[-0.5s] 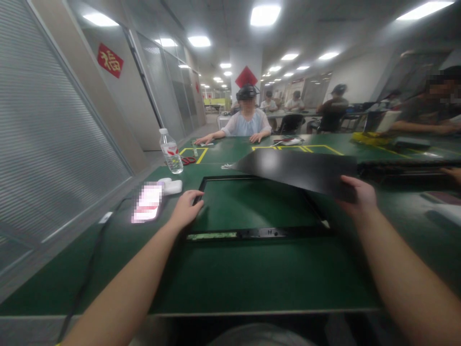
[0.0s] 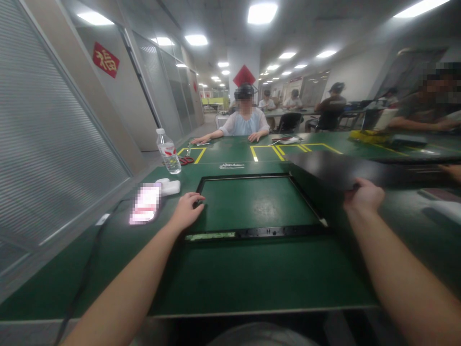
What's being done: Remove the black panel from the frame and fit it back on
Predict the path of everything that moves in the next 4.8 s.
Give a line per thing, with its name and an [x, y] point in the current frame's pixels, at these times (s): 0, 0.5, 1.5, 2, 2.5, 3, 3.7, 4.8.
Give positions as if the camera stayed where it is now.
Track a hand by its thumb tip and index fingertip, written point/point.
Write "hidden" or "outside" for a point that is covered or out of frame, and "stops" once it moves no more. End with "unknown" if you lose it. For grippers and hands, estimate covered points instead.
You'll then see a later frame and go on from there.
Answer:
black flat panel: [339, 172] [340, 177] [310, 174] [295, 173] [258, 190] [239, 190] [239, 194] [242, 195]
left hand: [203, 205]/[206, 201] [204, 206]/[206, 203] [203, 205]/[205, 201] [203, 195]/[199, 187] [191, 189]/[198, 187] [184, 188]/[186, 183] [189, 191]/[193, 184] [195, 194]/[197, 187]

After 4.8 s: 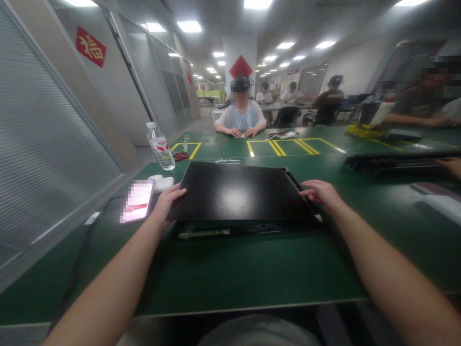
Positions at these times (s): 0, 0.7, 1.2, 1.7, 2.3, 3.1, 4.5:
left hand: [188, 191]/[191, 183] [193, 194]/[194, 187] [196, 196]/[196, 189] [197, 197]/[197, 191] [193, 193]/[194, 190] stops

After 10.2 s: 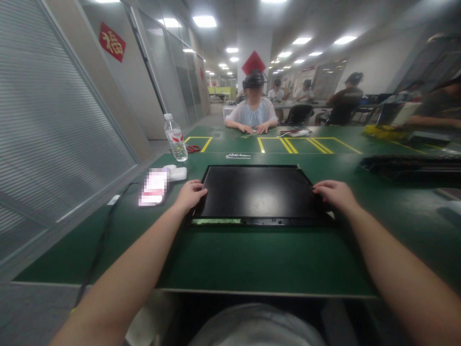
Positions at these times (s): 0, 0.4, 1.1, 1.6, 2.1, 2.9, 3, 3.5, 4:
left hand: [208, 190]/[207, 189] [208, 190]/[207, 189] [207, 191]/[207, 190] [209, 192]/[208, 187] [225, 215]/[228, 205] [220, 215]/[229, 209] stops

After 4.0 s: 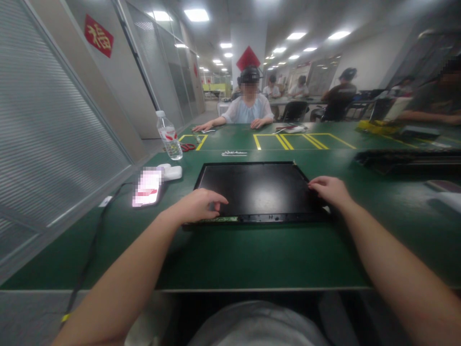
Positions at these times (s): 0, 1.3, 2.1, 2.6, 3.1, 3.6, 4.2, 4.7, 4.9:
left hand: [215, 213]/[227, 207] [215, 198]/[216, 194] [197, 192]/[197, 193] [196, 192]/[197, 194] [197, 190]/[196, 189] [196, 186]/[200, 181] [201, 185]/[197, 175] [202, 187]/[202, 175] [203, 184]/[201, 173]

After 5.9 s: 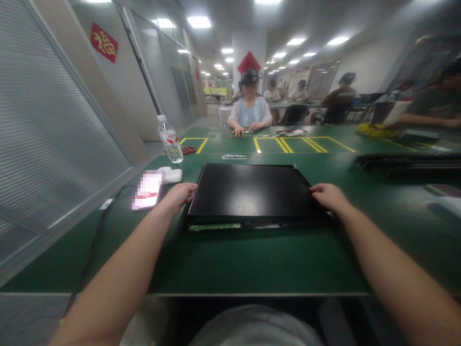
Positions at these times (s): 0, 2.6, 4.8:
black flat panel: [252, 190] [338, 172] [354, 180]
left hand: [199, 191]/[201, 189] [199, 195]/[196, 187] [192, 204]/[198, 191]
right hand: [315, 195]/[308, 191] [357, 185]/[366, 184] [373, 192]/[382, 187]

